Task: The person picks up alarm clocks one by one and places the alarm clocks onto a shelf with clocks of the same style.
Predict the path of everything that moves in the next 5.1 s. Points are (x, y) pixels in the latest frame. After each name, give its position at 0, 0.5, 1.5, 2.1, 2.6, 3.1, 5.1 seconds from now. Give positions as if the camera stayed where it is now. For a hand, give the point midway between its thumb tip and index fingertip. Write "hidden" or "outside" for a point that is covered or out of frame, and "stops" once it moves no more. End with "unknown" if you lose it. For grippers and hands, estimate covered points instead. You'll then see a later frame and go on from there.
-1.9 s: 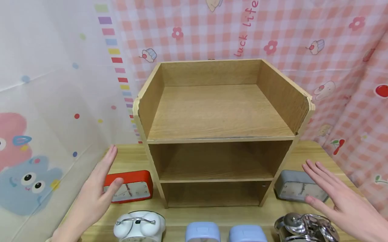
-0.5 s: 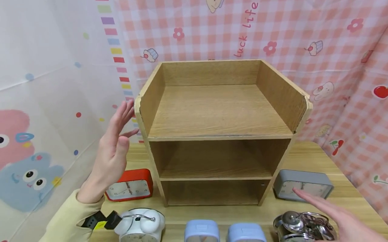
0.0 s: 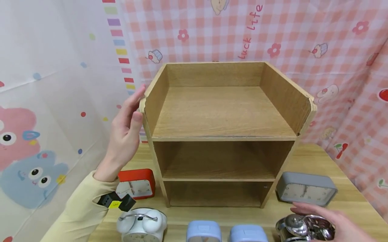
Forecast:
silver twin-bell alarm clock: (304, 231) (304, 231) (303, 228) (304, 228) (315, 219) (308, 199) (197, 98)
right hand: (294, 219) (295, 224) (293, 221) (293, 220) (305, 211) (294, 192) (185, 83)

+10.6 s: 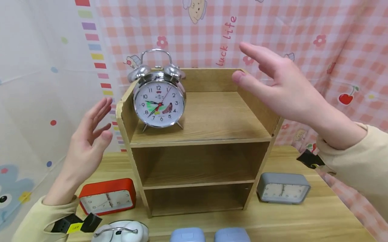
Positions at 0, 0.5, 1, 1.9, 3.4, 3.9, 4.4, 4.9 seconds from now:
left hand: (116, 113) (116, 144) (114, 180) (114, 207) (122, 226) (122, 227) (120, 226) (121, 220)
right hand: (234, 61) (271, 80) (274, 98) (266, 114) (268, 120) stops

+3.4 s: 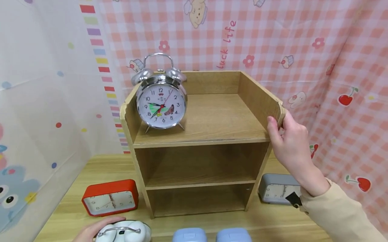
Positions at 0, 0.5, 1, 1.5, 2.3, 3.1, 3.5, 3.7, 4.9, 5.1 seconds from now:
white twin-bell alarm clock: (124, 233) (124, 234) (124, 233) (125, 228) (144, 214) (176, 195) (188, 186) (194, 179) (230, 120) (232, 115)
left hand: (125, 225) (125, 226) (123, 226) (124, 219) (144, 207) (175, 190) (187, 181) (193, 175) (223, 116) (227, 110)

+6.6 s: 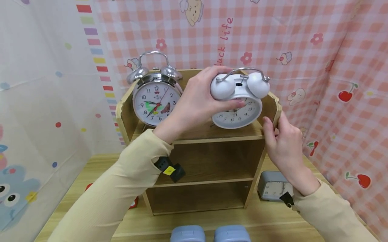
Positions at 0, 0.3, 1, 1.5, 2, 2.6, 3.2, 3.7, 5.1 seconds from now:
left hand: (234, 89) (233, 87) (234, 81) (233, 79) (234, 79) (235, 80) (235, 75) (238, 63) (170, 79)

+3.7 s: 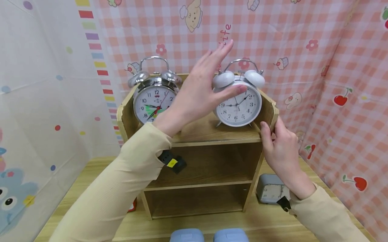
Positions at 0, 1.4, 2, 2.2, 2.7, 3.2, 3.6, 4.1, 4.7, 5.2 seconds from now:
left hand: (236, 68) (171, 83) (130, 102) (120, 108) (110, 132) (119, 157) (123, 171) (124, 181) (124, 187) (126, 186)

